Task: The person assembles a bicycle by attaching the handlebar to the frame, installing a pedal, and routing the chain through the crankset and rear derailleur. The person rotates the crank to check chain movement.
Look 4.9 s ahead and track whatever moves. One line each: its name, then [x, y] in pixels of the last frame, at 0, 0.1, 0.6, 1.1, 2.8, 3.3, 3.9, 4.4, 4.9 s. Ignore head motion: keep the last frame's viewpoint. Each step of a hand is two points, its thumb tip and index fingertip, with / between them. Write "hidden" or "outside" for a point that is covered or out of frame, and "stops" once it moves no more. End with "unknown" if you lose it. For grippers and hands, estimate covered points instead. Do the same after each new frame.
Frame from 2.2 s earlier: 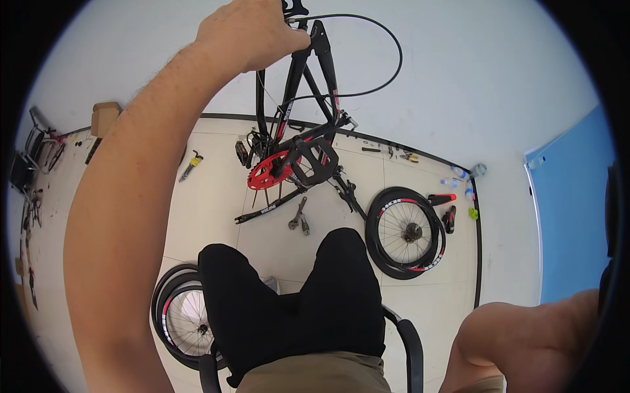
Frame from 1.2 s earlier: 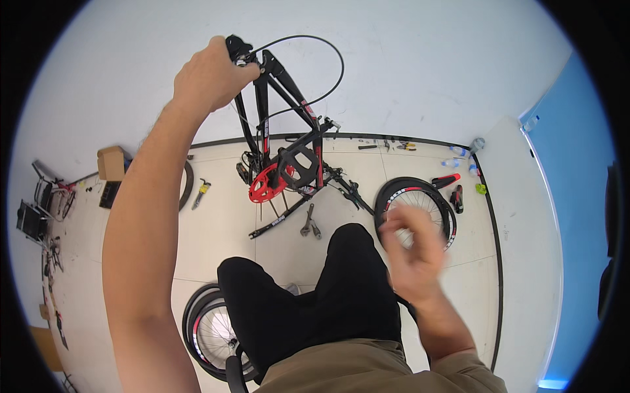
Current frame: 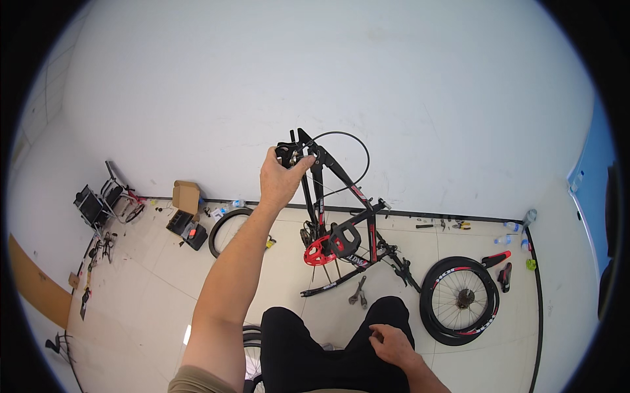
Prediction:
black and red bicycle frame: [343, 212] [343, 212] [342, 206] [339, 205] [351, 219] [361, 219] [359, 220] [359, 218] [345, 217]
left hand: [310, 159]/[291, 157] [308, 157]/[292, 160] [294, 155]/[294, 162] [281, 155]/[295, 163] [296, 142]/[283, 149] [304, 147]/[286, 150] [304, 147]/[285, 151] [304, 148]/[287, 153] [308, 149]/[289, 150]

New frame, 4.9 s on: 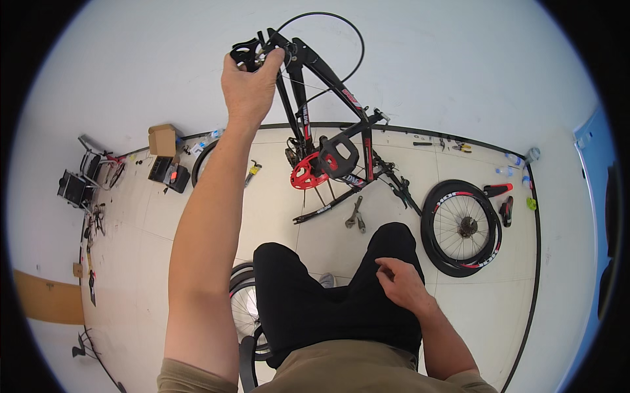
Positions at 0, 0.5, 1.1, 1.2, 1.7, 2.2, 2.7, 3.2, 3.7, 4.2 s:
black and red bicycle frame: [335, 132] [337, 130] [341, 126] [342, 127] [344, 131] [349, 134] stops
left hand: [283, 52]/[258, 57] [283, 56]/[260, 61] [283, 57]/[273, 68] [282, 58]/[279, 74] [276, 58]/[275, 75] [277, 59]/[271, 78] [275, 58]/[269, 80] [271, 54]/[266, 72] [272, 52]/[268, 69] [274, 52]/[273, 72]

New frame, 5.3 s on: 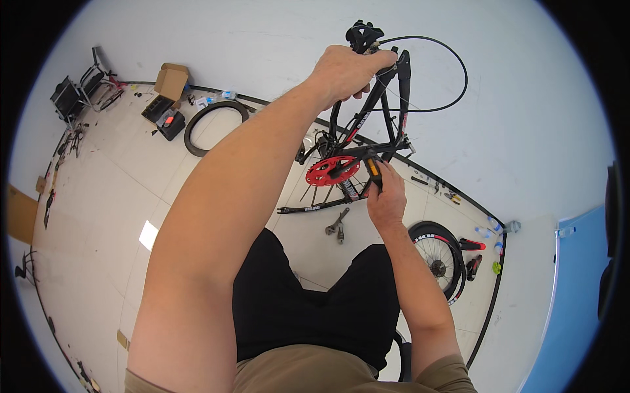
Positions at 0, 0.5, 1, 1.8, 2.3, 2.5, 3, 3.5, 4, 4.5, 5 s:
black and red bicycle frame: [376, 133] [374, 133] [375, 134] [387, 153] [391, 156] stops
left hand: [392, 63]/[367, 82] [394, 62]/[370, 80] [388, 61]/[365, 81] [377, 52]/[356, 71] [369, 44]/[348, 63] stops
right hand: [373, 187]/[377, 162] [387, 193]/[388, 189] [350, 200]/[354, 189] [333, 298]/[324, 294] [344, 294]/[336, 288] [345, 294]/[336, 288] [345, 293]/[338, 287] [390, 275]/[386, 266] stops

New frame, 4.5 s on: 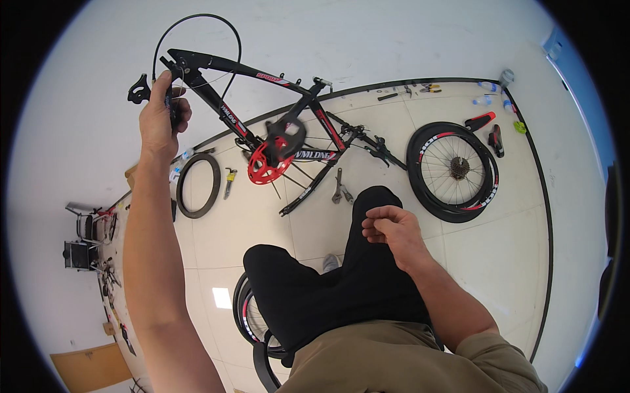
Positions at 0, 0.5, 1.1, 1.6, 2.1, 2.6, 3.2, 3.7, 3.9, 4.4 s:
black and red bicycle frame: [290, 115] [287, 118] [283, 117] [269, 115] [268, 116] [269, 116] [271, 115] [273, 116] [264, 119] [258, 116]
left hand: [169, 72]/[183, 90] [170, 72]/[184, 90] [175, 75]/[174, 90] [156, 68]/[169, 85] [141, 69]/[167, 90] [149, 66]/[168, 92] [171, 62]/[174, 77] [160, 75]/[175, 81] [153, 72]/[165, 82] [170, 44]/[175, 70]

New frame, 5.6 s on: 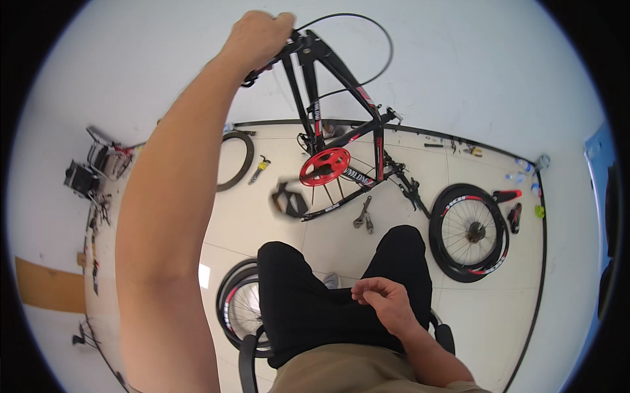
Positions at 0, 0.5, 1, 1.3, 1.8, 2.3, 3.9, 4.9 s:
black and red bicycle frame: [345, 130] [365, 135] [362, 136] stops
left hand: [288, 20]/[276, 46] [269, 20]/[257, 42] stops
right hand: [365, 293]/[356, 287] [374, 284]/[366, 277] [368, 286]/[361, 281] stops

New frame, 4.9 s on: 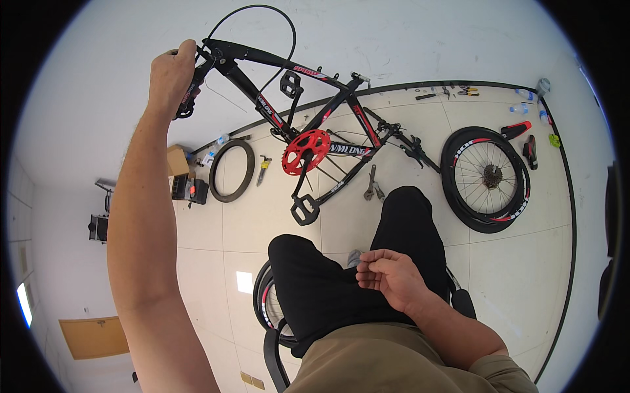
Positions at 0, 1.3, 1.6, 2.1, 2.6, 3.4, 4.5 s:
black and red bicycle frame: [321, 114] [321, 115] [321, 115] [320, 114] [321, 114] [316, 115] [285, 116]
left hand: [193, 46]/[192, 68] [192, 46]/[192, 69] [192, 45]/[192, 69] [192, 46]/[192, 69] [192, 45]/[192, 69] [198, 39]/[194, 67] [207, 46]/[196, 62]

